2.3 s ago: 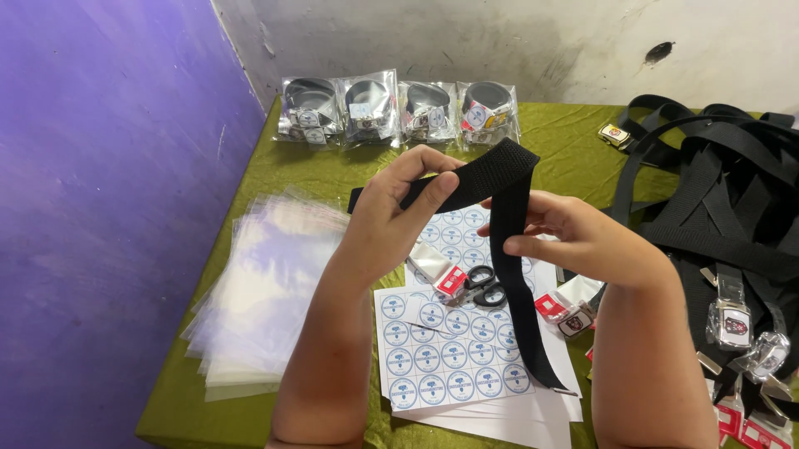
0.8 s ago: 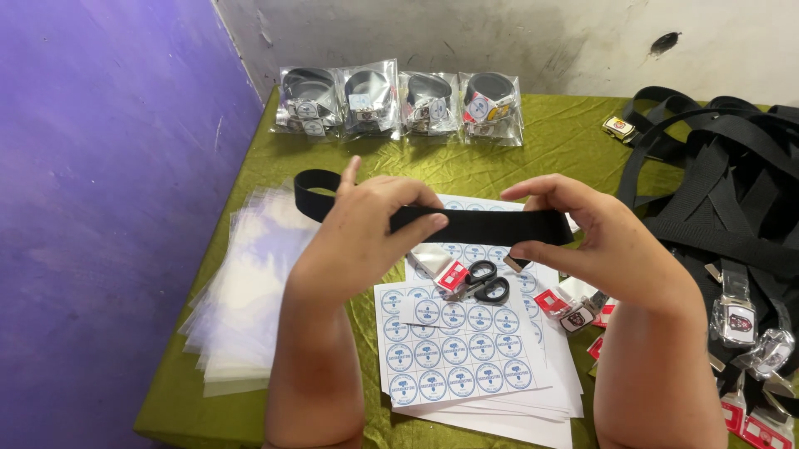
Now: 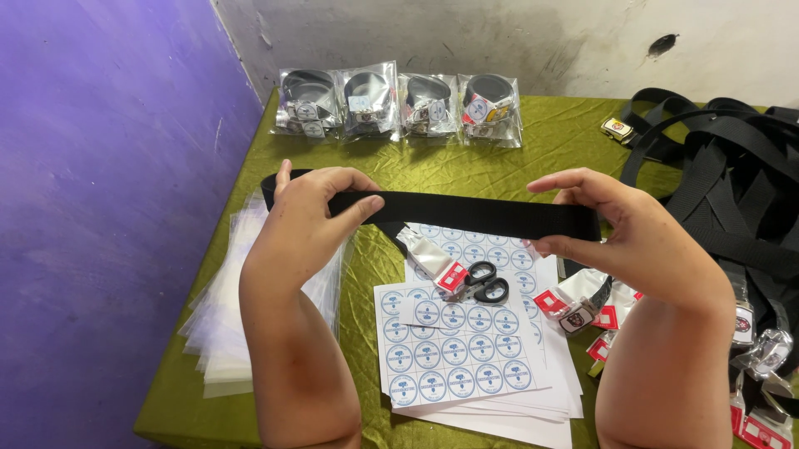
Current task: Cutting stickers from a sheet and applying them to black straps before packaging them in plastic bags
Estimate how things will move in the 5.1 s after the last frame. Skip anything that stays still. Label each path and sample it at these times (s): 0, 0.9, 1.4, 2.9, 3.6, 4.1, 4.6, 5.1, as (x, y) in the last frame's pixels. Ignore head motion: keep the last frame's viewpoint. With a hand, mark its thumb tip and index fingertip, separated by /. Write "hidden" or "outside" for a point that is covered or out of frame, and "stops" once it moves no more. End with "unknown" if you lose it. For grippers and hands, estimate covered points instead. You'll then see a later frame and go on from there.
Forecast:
black webbing belt with wrapped buckle: (449, 212) (452, 226) (438, 216) (432, 202) (480, 211) (504, 223) (513, 220) (470, 209)
left hand: (379, 198)/(377, 204) (423, 221)/(419, 221) (386, 207)/(385, 212) (397, 195)/(394, 201) (455, 209)/(445, 216) (472, 223)/(468, 224) (482, 221)/(488, 216) (464, 206)/(469, 184)
right hand: (537, 248)/(527, 196) (522, 250)/(510, 196) (557, 240)/(549, 183) (552, 218)/(542, 182) (531, 208)/(517, 182) (523, 198)/(517, 171) (490, 220)/(477, 195) (519, 204)/(525, 164)

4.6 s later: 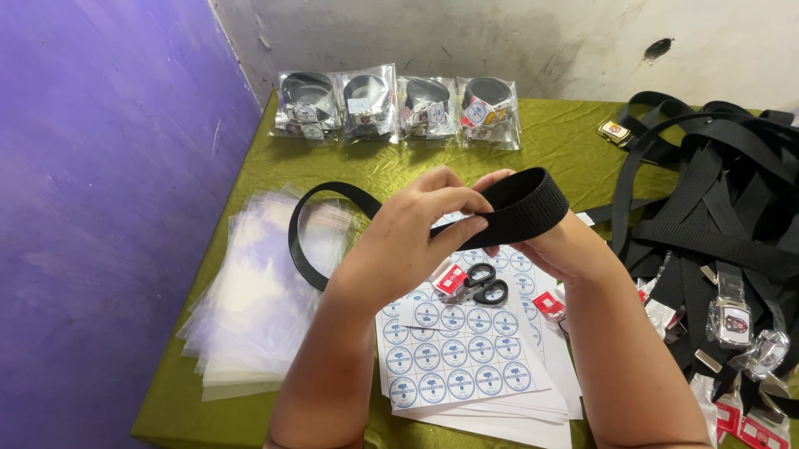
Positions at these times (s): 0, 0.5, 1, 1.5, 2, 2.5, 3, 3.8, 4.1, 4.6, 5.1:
black webbing belt with wrapped buckle: (512, 221) (469, 210) (459, 230) (493, 200) (499, 191) (486, 213) (498, 150) (479, 167) (470, 205) (472, 229) (475, 194)
left hand: (482, 221)/(488, 217) (463, 207)/(468, 185) (472, 196)/(468, 158) (470, 220)/(484, 195) (503, 226)/(492, 180) (461, 241)/(471, 200) (475, 178)/(462, 133) (481, 196)/(466, 148) (472, 230)/(461, 151) (485, 259)/(485, 155) (469, 224)/(460, 176)
right hand: (489, 221)/(477, 196) (518, 205)/(524, 165) (478, 225)/(483, 215) (529, 177)/(550, 180) (527, 176)/(543, 183) (501, 245)/(498, 219) (528, 200)/(518, 179) (490, 195)/(494, 159) (480, 236)/(482, 172) (492, 242)/(474, 211) (519, 200)/(510, 163)

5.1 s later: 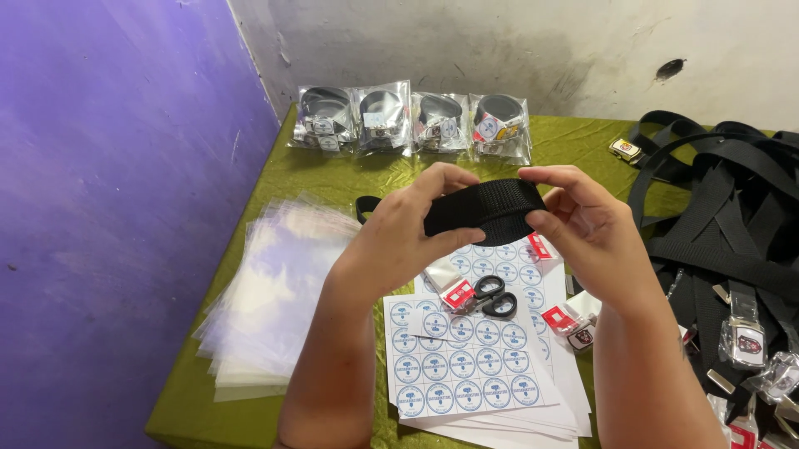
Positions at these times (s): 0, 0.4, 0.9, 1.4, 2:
black webbing belt with wrapped buckle: (487, 207) (489, 232) (488, 204) (491, 172) (487, 232)
left hand: (480, 236)/(472, 190) (497, 251)/(488, 217) (487, 231)/(479, 187) (479, 203)/(472, 160) (499, 254)/(490, 213)
right hand: (530, 214)/(521, 178) (499, 254)/(487, 205) (526, 225)/(520, 173) (540, 208)/(533, 163) (504, 254)/(492, 209)

